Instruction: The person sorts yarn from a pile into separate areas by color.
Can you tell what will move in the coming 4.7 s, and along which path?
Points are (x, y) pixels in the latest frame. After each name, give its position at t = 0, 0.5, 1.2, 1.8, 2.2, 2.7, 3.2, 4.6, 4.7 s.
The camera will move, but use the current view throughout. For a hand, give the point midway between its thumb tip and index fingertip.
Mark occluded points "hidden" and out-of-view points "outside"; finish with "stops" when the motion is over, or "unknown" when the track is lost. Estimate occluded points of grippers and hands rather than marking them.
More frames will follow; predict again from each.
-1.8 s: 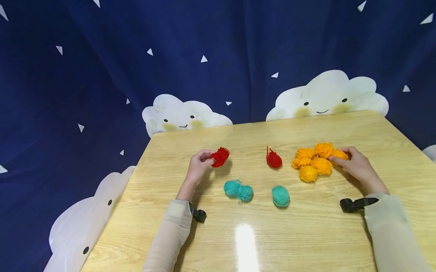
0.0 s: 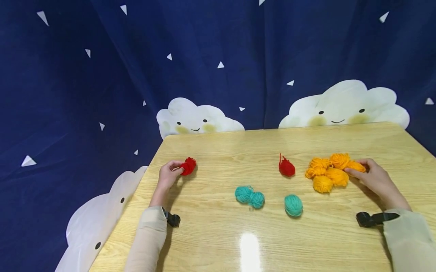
single red yarn ball: (287, 168) (287, 168) (287, 168) (287, 168) (287, 172) (289, 173) (287, 168) (252, 159) (248, 159)
right hand: (353, 165) (355, 162) (304, 155) (286, 168) (287, 172) (289, 173) (288, 166) (253, 159) (249, 158)

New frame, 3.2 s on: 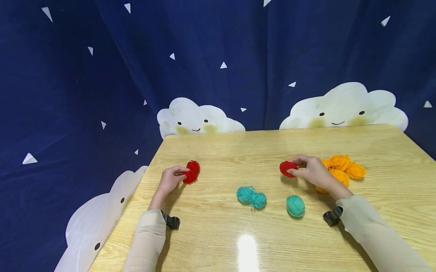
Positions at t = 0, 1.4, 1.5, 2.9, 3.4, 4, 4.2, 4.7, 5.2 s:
single red yarn ball: (288, 168) (254, 159) (250, 159) (215, 169) (204, 174) (201, 176) (201, 177) (201, 177) (204, 178)
right hand: (290, 166) (255, 159) (251, 159) (215, 169) (205, 174) (203, 176) (202, 178) (201, 179) (205, 170)

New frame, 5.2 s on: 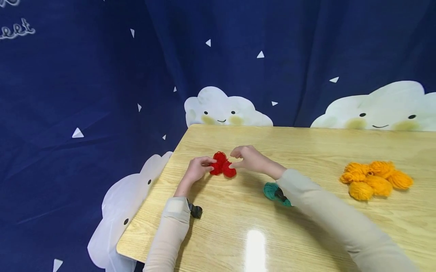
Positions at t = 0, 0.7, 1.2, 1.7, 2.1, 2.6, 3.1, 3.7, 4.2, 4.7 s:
pair of teal yarn balls: (276, 193) (276, 193) (276, 193) (276, 193) (279, 194) (282, 187) (289, 179) (300, 169) (303, 162) (304, 164)
right hand: (232, 162) (263, 170) (283, 182) (287, 199) (289, 199) (294, 192) (300, 184) (310, 174) (311, 166) (310, 167)

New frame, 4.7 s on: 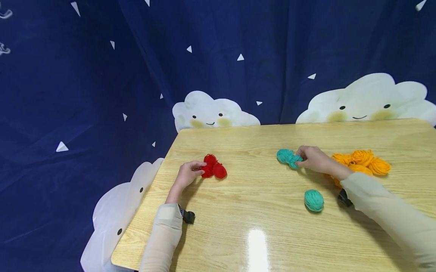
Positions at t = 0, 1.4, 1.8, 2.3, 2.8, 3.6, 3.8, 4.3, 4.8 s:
left hand: (208, 168) (227, 156) (236, 158) (243, 160) (246, 161) (248, 162) stops

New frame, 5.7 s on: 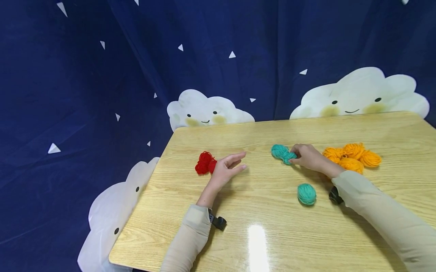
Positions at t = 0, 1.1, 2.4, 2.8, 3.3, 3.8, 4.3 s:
left hand: (246, 160) (252, 161) (255, 162) (257, 162) (259, 163) (260, 163) (263, 164)

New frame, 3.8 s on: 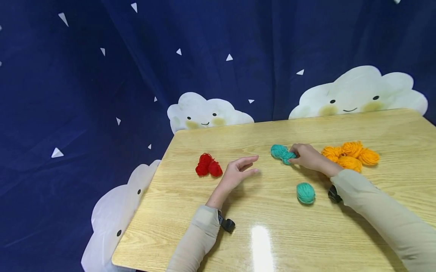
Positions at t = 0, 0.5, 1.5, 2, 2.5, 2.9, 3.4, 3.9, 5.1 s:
left hand: (259, 163) (261, 164) (267, 166) (269, 167) (273, 167) (276, 168) (281, 169) (288, 172) (308, 190)

